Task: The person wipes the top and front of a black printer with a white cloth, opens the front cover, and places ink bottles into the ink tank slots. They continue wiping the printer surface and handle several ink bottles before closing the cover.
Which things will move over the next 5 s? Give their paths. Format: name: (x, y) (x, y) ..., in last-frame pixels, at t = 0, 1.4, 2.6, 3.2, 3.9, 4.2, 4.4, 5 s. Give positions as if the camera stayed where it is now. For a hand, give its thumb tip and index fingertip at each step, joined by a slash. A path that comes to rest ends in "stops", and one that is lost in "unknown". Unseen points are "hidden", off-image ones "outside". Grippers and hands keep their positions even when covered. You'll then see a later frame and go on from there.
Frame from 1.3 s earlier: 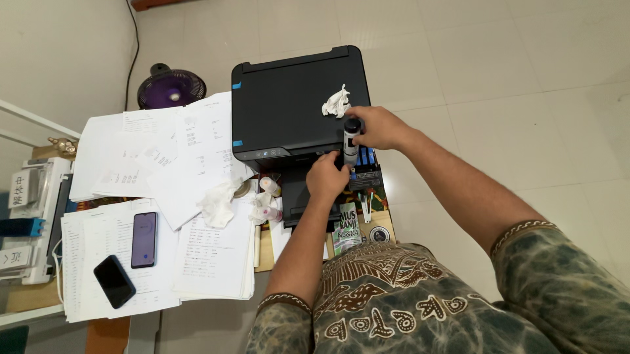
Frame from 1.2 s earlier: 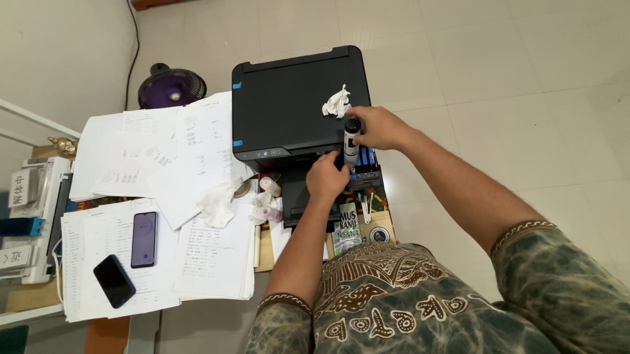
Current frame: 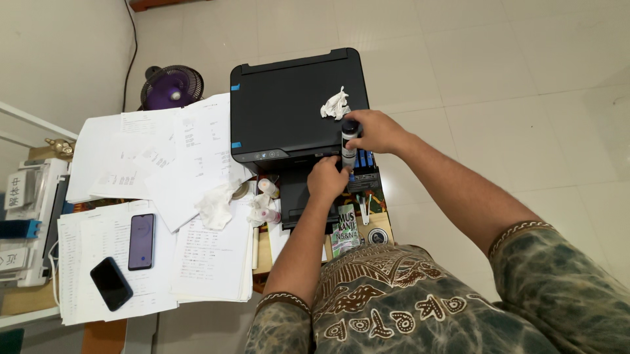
crumpled white tissue: (336, 104) (336, 104) (336, 104) (297, 113) (310, 198) (319, 211) (323, 211) (317, 224)
left hand: (348, 169)/(339, 160) (316, 181)/(312, 191) (324, 123)/(320, 116) (300, 123)/(299, 118) (311, 199)/(310, 194) (321, 213)/(320, 208) (321, 216)/(321, 209) (308, 242)/(306, 231)
right hand: (349, 148)/(346, 117) (391, 155)/(391, 160) (409, 146)/(404, 142) (425, 177)/(422, 171) (309, 203)/(310, 197) (322, 217)/(321, 208) (325, 218)/(326, 208) (324, 229)/(321, 224)

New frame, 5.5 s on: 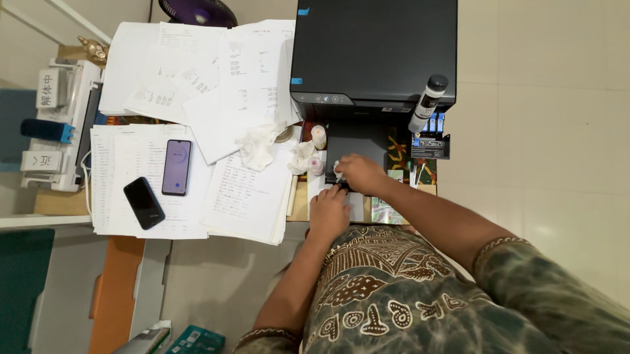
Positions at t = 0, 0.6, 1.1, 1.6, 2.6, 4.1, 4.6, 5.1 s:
crumpled white tissue: (339, 169) (353, 179) (352, 126) (351, 103) (511, 153) (488, 47) (447, 42) (429, 49)
left hand: (348, 208)/(345, 191) (346, 192)/(346, 182) (343, 127)/(343, 116) (345, 105)/(341, 91) (486, 157)/(482, 152) (526, 80)/(499, 57) (520, 61)/(494, 45) (496, 47)/(470, 44)
right hand: (347, 177)/(339, 172) (364, 181)/(356, 178) (359, 133)/(355, 125) (351, 113)/(346, 104) (523, 155)/(520, 146) (493, 51)/(489, 42) (449, 43)/(444, 38) (429, 53)/(421, 46)

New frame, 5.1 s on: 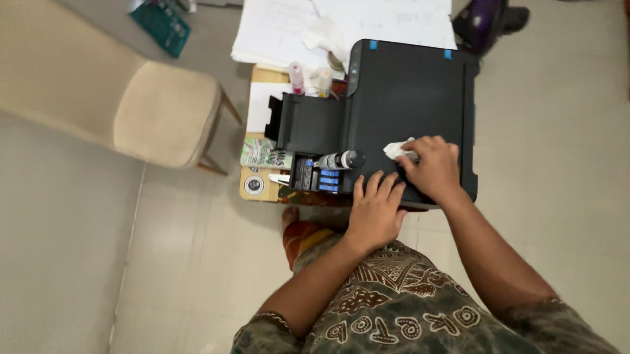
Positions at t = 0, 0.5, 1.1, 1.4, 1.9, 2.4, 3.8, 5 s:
crumpled white tissue: (399, 150) (396, 156) (414, 174) (419, 181) (420, 187) (417, 164) (431, 149) (440, 149)
left hand: (404, 214)/(403, 184) (404, 206)/(402, 181) (401, 223)/(412, 201) (389, 234)/(403, 210) (393, 232)/(405, 208) (392, 137)/(400, 122) (378, 112)/(375, 84) (380, 107)/(380, 82)
right hand: (399, 158)/(405, 149) (403, 162)/(405, 158) (417, 180)/(420, 176) (421, 189)/(424, 185) (423, 195)/(425, 191) (417, 173)/(421, 165) (428, 157)/(433, 152) (437, 156)/(442, 150)

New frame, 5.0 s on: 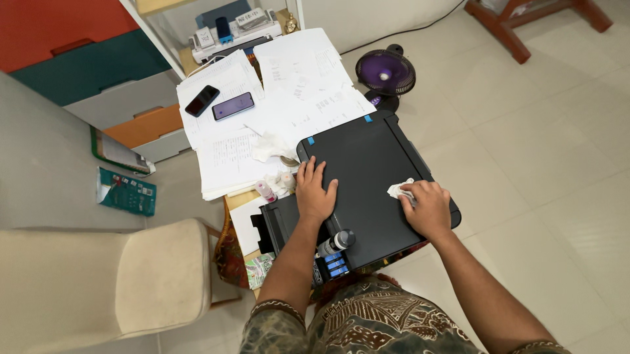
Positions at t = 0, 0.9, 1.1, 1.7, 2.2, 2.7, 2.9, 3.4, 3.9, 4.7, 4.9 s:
crumpled white tissue: (400, 190) (377, 184) (352, 178) (326, 179) (371, 188) (388, 221) (393, 229) (395, 228) (393, 227) (373, 212) (376, 210)
left hand: (335, 182)/(323, 164) (332, 184)/(320, 166) (310, 192)/(301, 178) (278, 243)/(265, 240) (276, 239)/(271, 241) (272, 231)/(267, 232) (271, 230)/(268, 231) (275, 245)/(273, 226) (283, 250)/(289, 233) (279, 248)/(288, 234) (278, 248)/(289, 236)
right hand: (401, 197)/(401, 190) (380, 191)/(380, 185) (357, 184)/(354, 178) (331, 183)/(328, 180) (376, 194)/(374, 188) (391, 229)/(391, 221) (395, 238)/(396, 230) (397, 236)/(397, 229) (394, 234)/(395, 228) (378, 219)/(378, 214) (381, 215)/(381, 210)

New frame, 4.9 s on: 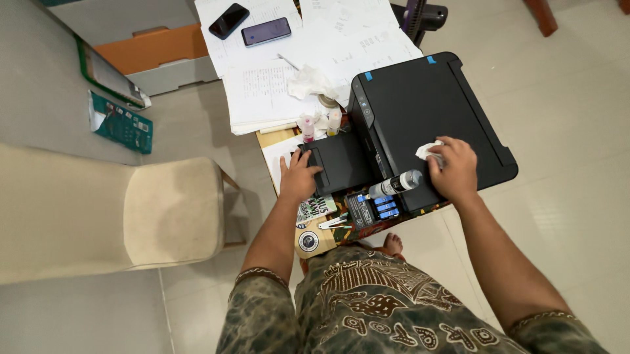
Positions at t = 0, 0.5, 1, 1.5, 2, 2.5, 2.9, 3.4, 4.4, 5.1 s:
crumpled white tissue: (428, 150) (433, 145) (432, 145) (433, 144) (431, 145) (431, 143) (432, 142) (432, 145) (417, 128) (329, 134)
left hand: (310, 181)/(321, 171) (309, 182)/(318, 165) (310, 183)/(320, 167) (310, 183)/(320, 169) (311, 183)/(320, 165) (310, 180)/(320, 167) (311, 176)/(320, 171) (323, 186)/(323, 171) (323, 174)/(319, 164) (284, 174)/(268, 175)
right hand: (432, 156)/(434, 151) (434, 151)/(436, 145) (433, 152)/(436, 145) (433, 151)/(436, 145) (432, 151)/(434, 145) (432, 149)/(435, 143) (433, 150)/(435, 143) (433, 151)/(436, 144) (421, 135)/(422, 130) (336, 129)/(329, 133)

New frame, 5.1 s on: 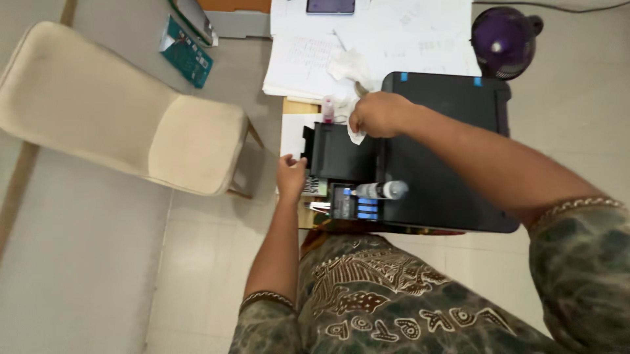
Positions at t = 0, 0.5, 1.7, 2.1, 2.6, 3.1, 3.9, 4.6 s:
crumpled white tissue: (356, 134) (331, 154) (341, 194) (395, 152) (480, 131) (452, 123) (401, 92) (500, 92)
left hand: (304, 160)/(290, 156) (319, 173)/(316, 170) (320, 179)/(316, 174) (320, 167)/(311, 155) (387, 171)/(389, 149) (392, 165)/(396, 138) (385, 166)/(389, 136) (385, 162)/(389, 134)
right hand: (365, 131)/(357, 133) (344, 167)/(344, 162) (337, 185)/(340, 182) (403, 149)/(401, 144) (479, 143)/(486, 135) (457, 136)/(454, 128) (403, 114)/(399, 94) (499, 104)/(498, 97)

